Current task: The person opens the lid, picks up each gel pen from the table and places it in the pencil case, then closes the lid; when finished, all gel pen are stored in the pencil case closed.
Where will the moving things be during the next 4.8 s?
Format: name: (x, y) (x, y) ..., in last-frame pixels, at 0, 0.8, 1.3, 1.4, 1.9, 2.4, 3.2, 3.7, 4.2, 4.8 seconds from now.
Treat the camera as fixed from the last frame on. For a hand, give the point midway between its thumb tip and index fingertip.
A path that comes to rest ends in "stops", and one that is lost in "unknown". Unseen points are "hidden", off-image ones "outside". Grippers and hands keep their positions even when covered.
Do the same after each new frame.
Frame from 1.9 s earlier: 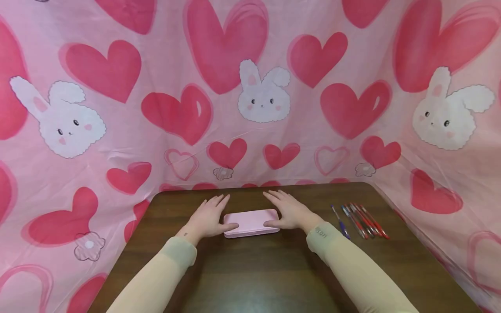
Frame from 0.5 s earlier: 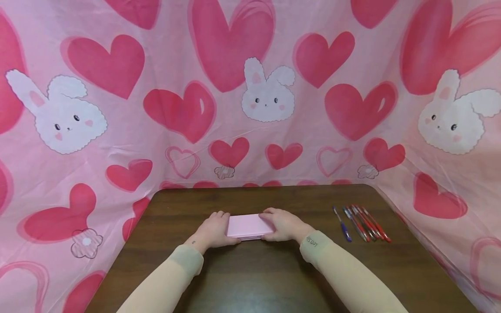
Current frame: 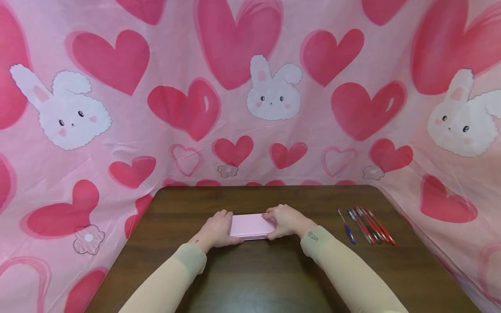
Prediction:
right hand: (263, 229) (264, 228) (269, 212) (271, 208) (274, 196) (275, 197) (331, 199) (370, 206) (388, 226) (389, 236)

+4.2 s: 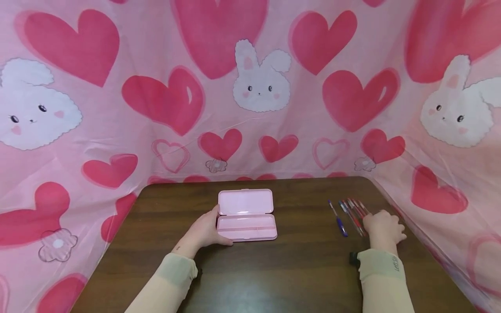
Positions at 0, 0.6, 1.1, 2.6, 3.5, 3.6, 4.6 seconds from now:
red gel pen: (366, 210) (371, 217) (372, 216) (290, 199) (248, 216) (248, 217) (249, 224)
right hand: (379, 219) (380, 229) (378, 224) (293, 202) (257, 218) (255, 220) (252, 220)

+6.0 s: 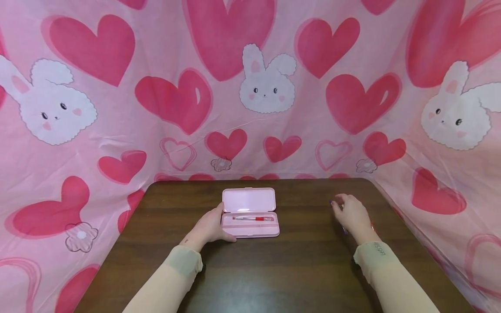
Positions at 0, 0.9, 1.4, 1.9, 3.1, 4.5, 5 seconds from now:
red gel pen: (368, 216) (368, 216) (368, 217) (369, 216) (338, 200) (274, 204) (259, 207)
right hand: (337, 202) (372, 222) (372, 227) (372, 223) (341, 204) (279, 209) (264, 213)

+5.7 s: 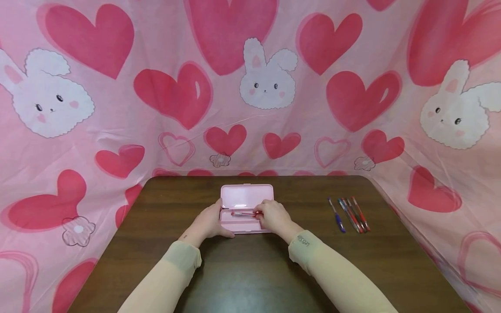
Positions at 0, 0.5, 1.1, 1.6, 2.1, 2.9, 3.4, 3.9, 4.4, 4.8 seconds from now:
right hand: (255, 217) (255, 218) (258, 216) (272, 207) (293, 202) (327, 200) (349, 204) (364, 216) (365, 225) (365, 228)

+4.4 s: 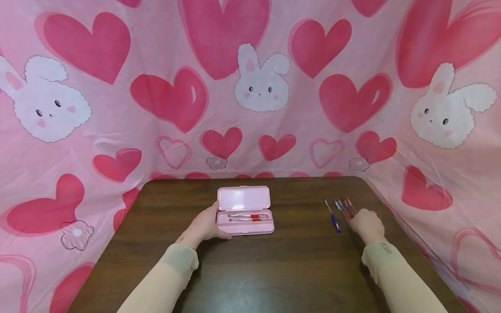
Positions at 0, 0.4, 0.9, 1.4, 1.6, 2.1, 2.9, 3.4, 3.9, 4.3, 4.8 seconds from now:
red gel pen: (355, 213) (355, 214) (342, 204) (315, 198) (304, 199) (280, 201) (257, 206) (250, 211) (247, 213) stops
right hand: (360, 225) (360, 227) (348, 211) (319, 203) (309, 204) (283, 205) (262, 211) (253, 216) stops

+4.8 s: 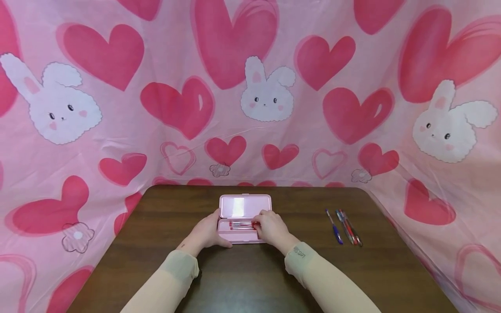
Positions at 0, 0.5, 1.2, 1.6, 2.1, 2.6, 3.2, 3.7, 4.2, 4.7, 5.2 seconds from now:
black gel pen: (352, 228) (352, 228) (352, 228) (352, 228) (352, 228) (352, 228) (351, 226) (351, 224) (331, 215) (307, 212) (284, 212)
right hand: (253, 228) (267, 220) (306, 212) (328, 214) (352, 220) (358, 229) (357, 233) (353, 228) (334, 221) (308, 217) (286, 216)

